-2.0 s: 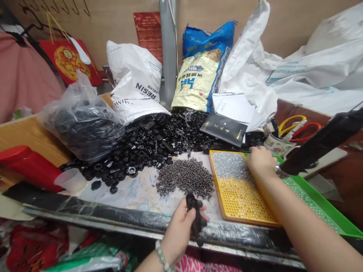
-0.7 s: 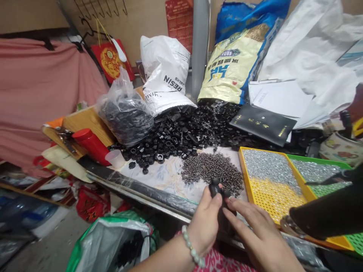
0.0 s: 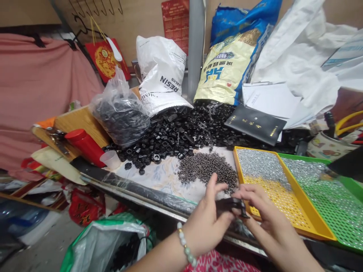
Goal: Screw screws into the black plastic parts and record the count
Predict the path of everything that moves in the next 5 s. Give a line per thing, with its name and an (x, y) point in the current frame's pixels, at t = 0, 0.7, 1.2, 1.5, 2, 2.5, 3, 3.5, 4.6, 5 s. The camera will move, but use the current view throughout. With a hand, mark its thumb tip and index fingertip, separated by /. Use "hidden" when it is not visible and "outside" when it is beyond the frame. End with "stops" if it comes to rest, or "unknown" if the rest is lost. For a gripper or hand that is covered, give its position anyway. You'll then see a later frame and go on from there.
black electric screwdriver: (349, 166) (349, 166) (349, 166) (349, 166) (357, 171) (324, 166) (336, 171) (310, 169) (348, 170) (327, 166)
black plastic assembly: (230, 206) (222, 197) (217, 196) (210, 199) (237, 215) (238, 216) (238, 217) (238, 216) (238, 214) (238, 213)
left hand: (231, 213)/(213, 175) (220, 193)/(215, 184) (220, 199)/(219, 191) (215, 192)/(213, 191) (249, 212)/(236, 205) (246, 213)/(237, 207) (245, 216)/(237, 207) (243, 217)/(238, 208) (248, 224)/(239, 209) (247, 224)/(241, 206)
right hand: (240, 205)/(233, 196) (230, 213)/(232, 204) (229, 209)/(228, 207) unknown

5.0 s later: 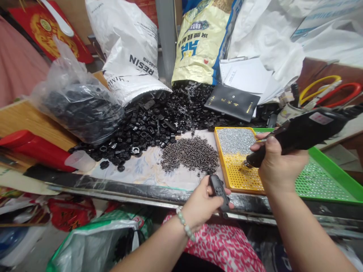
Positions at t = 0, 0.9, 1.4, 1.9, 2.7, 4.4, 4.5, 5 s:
black electric screwdriver: (295, 134) (292, 149) (275, 161) (318, 144) (324, 157) (320, 138) stops
black plastic assembly: (219, 192) (218, 192) (219, 192) (217, 190) (216, 189) (156, 157) (177, 170) (208, 182)
small black plastic cap: hidden hidden hidden hidden hidden hidden (193, 175) (227, 176)
left hand: (227, 200)/(222, 185) (227, 201)/(221, 184) (228, 202)/(224, 181) (227, 199)/(218, 181) (225, 197)/(218, 182) (166, 159)/(161, 153) (188, 169)/(184, 162) (214, 187)/(212, 172)
right hand: (267, 137)/(269, 138) (250, 159)/(251, 148) (231, 173)/(231, 165) (283, 145)/(285, 147) (303, 150)/(305, 140) unknown

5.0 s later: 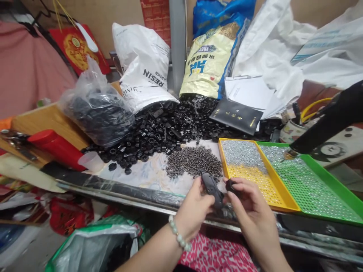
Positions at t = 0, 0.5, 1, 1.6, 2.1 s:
black electric screwdriver: (330, 123) (330, 123) (330, 123) (320, 119) outside
black plastic assembly: (211, 190) (212, 188) (215, 188) (217, 194) (218, 194)
small black plastic cap: (230, 185) (220, 193) (222, 194) (224, 200) (223, 197)
left hand: (217, 195)/(215, 180) (217, 200)/(207, 171) (219, 204)/(210, 175) (229, 204)/(220, 187) (230, 201)/(218, 186)
right hand: (229, 194)/(230, 188) (225, 202)/(225, 187) (222, 199)/(224, 191) (281, 131)/(305, 119) (337, 148)/outside

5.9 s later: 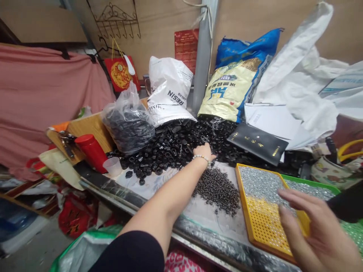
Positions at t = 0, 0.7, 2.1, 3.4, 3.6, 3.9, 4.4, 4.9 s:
black oval plastic cover: hidden hidden (190, 206) (197, 204) (198, 204) (200, 209) stops
black plastic bracket with arm: hidden (172, 192) (169, 189) (169, 189) (169, 189) (169, 189) (170, 182) (200, 201)
left hand: (214, 154)/(209, 148) (171, 196)/(174, 182) (187, 200)/(189, 193) (202, 206)/(194, 187) (201, 208)/(193, 187) (194, 205)/(196, 189) (174, 187)/(174, 177) (207, 204)/(196, 196)

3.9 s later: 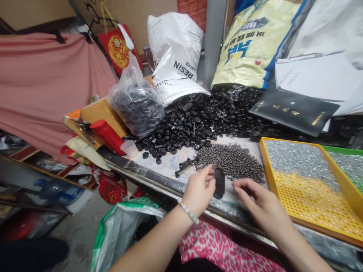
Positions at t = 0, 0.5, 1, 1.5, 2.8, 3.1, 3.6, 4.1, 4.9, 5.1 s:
black plastic bracket with arm: (184, 165) (185, 159) (219, 176) (219, 181) (203, 181) (209, 185) (223, 185) (212, 176) (219, 183) (219, 183)
left hand: (211, 179)/(213, 165) (189, 164)/(188, 155) (227, 178)/(214, 172) (227, 183)/(218, 172) (207, 181)/(201, 172) (214, 187)/(209, 177) (223, 192)/(222, 180) (211, 181)/(211, 171) (219, 189)/(219, 177) (220, 190)/(221, 178)
right hand: (236, 189)/(233, 189) (238, 191)/(236, 189) (236, 195)/(233, 195) (236, 195)/(231, 196) (234, 184)/(236, 187) (236, 185)/(236, 186) (239, 186)/(237, 187) (245, 186)/(239, 183) (233, 185)/(231, 184) (233, 186)/(231, 186)

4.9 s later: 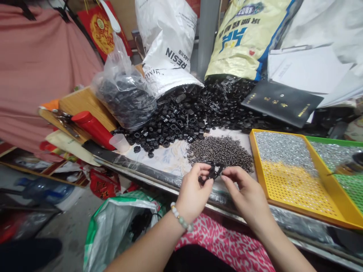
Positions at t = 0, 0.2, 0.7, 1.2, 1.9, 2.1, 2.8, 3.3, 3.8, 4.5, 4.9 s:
black oval plastic cover: hidden hidden hidden hidden hidden hidden hidden hidden (210, 164) (223, 171) (225, 170)
black plastic bracket with arm: (212, 174) (212, 174) (216, 175) (220, 176) (221, 176) (224, 176) (243, 190) (263, 187) (250, 185) (248, 182) (246, 182)
left hand: (211, 180)/(212, 169) (212, 181)/(213, 169) (215, 182)/(216, 170) (219, 182)/(223, 170) (221, 181)/(221, 168) (223, 181)/(221, 169) (251, 198)/(229, 177) (225, 173)/(217, 169) (212, 173)/(213, 167) (228, 172)/(222, 154) (233, 178)/(226, 154)
right hand: (224, 176)/(222, 175) (224, 176)/(223, 177) (225, 179)/(224, 180) (235, 181)/(233, 178) (233, 183)/(231, 180) (241, 185)/(237, 179) (244, 196)/(232, 190) (263, 191)/(246, 179) (246, 188)/(241, 181) (243, 184)/(239, 177) (241, 185)/(237, 175)

